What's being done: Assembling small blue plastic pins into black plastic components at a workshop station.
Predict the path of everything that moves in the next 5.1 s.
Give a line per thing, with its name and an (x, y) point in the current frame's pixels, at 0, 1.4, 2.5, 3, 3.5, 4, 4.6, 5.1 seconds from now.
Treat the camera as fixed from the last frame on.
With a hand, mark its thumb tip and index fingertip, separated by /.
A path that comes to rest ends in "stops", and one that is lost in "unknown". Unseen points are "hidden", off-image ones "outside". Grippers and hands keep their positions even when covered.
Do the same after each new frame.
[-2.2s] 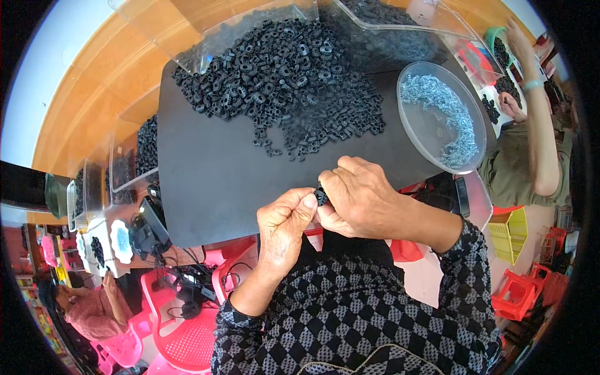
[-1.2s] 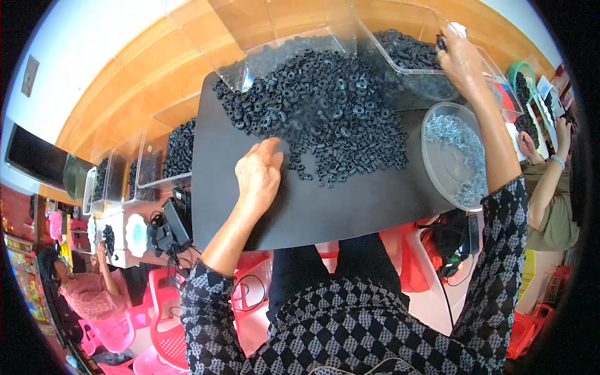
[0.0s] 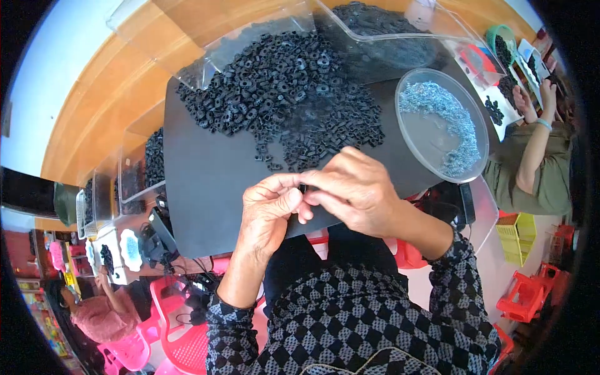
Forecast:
black plastic component: (303, 188) (312, 216) (330, 213) (319, 222) (293, 220) (284, 217) (292, 214) (304, 217)
small blue pin: hidden hidden (338, 213) (317, 216) (296, 218) (288, 216) hidden hidden
left hand: (297, 192)/(305, 178) (310, 219)/(313, 209) (329, 219)/(329, 205) (327, 226)/(324, 214) (295, 225)/(293, 213) (287, 223)/(285, 212) (293, 220)/(293, 206) (306, 222)/(306, 209)
right hand: (317, 196)/(308, 178) (418, 138)/(417, 133) (350, 216)/(356, 210) (329, 217)/(341, 215) (298, 180)/(299, 171) (297, 177)/(302, 170) (303, 207)/(304, 202) (312, 209)/(314, 205)

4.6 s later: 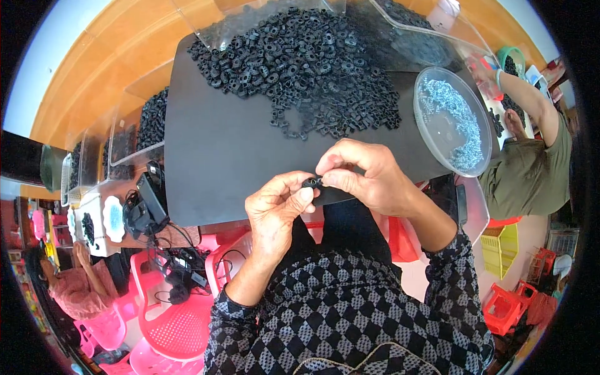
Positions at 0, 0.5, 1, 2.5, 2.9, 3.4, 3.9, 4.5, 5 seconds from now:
black plastic component: (308, 184) (321, 188) hidden (328, 192) (330, 200) (329, 200) (334, 190) (339, 189) (392, 121)
left hand: (310, 190)/(310, 175) (324, 193)/(323, 180) (327, 192)/(325, 182) (332, 200)/(332, 188) (337, 206)/(332, 195) (331, 205)/(328, 195) (340, 193)/(339, 187) (334, 190)/(334, 187) (336, 215)/(337, 199)
right hand: (326, 175)/(327, 170) (333, 180)/(335, 176) (335, 179)/(338, 178) (340, 188)/(348, 184) (343, 206)/(356, 199) (344, 212)/(351, 203) (338, 201)/(350, 185) (338, 202)/(353, 186) (388, 132)/(401, 118)

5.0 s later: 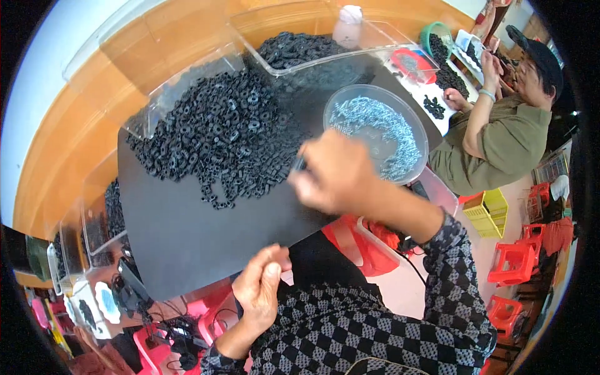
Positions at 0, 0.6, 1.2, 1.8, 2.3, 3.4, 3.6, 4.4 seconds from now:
black plastic component: hidden hidden hidden hidden hidden hidden (236, 194) (238, 225)
left hand: (275, 263)/(275, 248) (243, 288)/(239, 278) unknown
right hand: (300, 174)/(306, 158) (356, 92)/(360, 61) (365, 174)/(353, 162) (348, 165)/(331, 146) (299, 170)/(293, 161) (248, 178)/(250, 171) (248, 195)/(249, 190) (332, 148)/(330, 143)

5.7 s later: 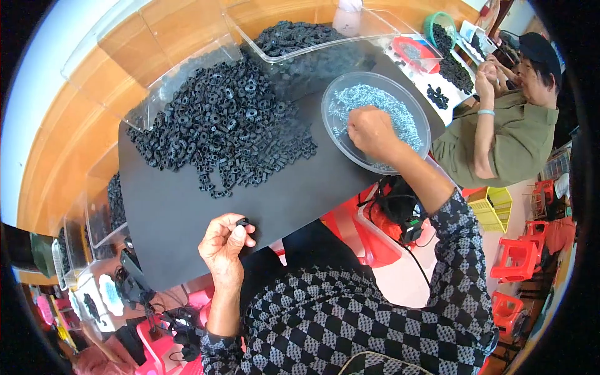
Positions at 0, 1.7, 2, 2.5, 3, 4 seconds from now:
black plastic component: (242, 222) (231, 238) (227, 235) (234, 226) (238, 225) (240, 234)
left hand: (243, 225)/(239, 218) (230, 241)/(232, 231) (227, 238)/(229, 228) (233, 228)/(236, 220) (238, 230)/(240, 217) (245, 234)/(245, 223)
right hand: (353, 127)/(356, 124) (236, 199)/(239, 192) (240, 194)/(240, 188) (245, 211)/(239, 202) (247, 214)/(238, 208) (245, 227)/(248, 222)

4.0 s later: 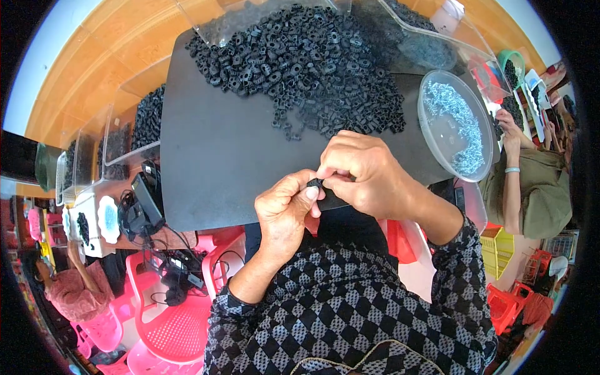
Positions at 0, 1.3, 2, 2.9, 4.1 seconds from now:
left hand: (316, 186)/(320, 174) (315, 190)/(318, 177) (317, 182)/(322, 175) (318, 177)/(321, 170) (320, 178)/(330, 184)
right hand: (327, 178)/(332, 174) (327, 181)/(330, 175) (330, 181)/(329, 165) (324, 192)/(328, 159) (324, 187)/(321, 159)

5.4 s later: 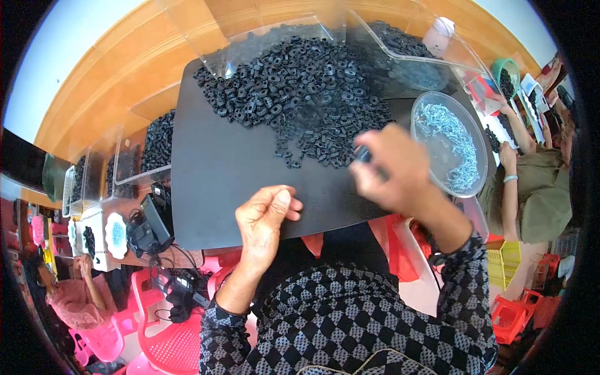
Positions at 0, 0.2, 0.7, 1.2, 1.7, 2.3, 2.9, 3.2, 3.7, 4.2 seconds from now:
black plastic component: (362, 154) (419, 61) hidden hidden hidden hidden hidden hidden hidden hidden
black plastic component: hidden hidden hidden hidden hidden (276, 152) (287, 203) (296, 205) (323, 198) (322, 202)
small blue pin: hidden hidden hidden hidden hidden hidden hidden hidden (405, 156) (331, 200)
left hand: (286, 192)/(294, 192) (266, 181)/(268, 175) (270, 160)/(276, 146) (290, 120)/(290, 104) (299, 109)/(287, 101) (283, 159)/(275, 146) (293, 209)/(283, 201) (304, 211)/(292, 201) (323, 201)/(321, 188) (323, 207)/(323, 195)
right hand: (361, 163)/(359, 143) (413, 68)/(417, 55) (424, 40)/(426, 23) (386, 112)/(382, 104) (395, 135)/(393, 126) (436, 138)/(434, 132) (423, 147)/(425, 144) (429, 143)/(431, 141) (418, 158)/(416, 151) (339, 197)/(339, 193)

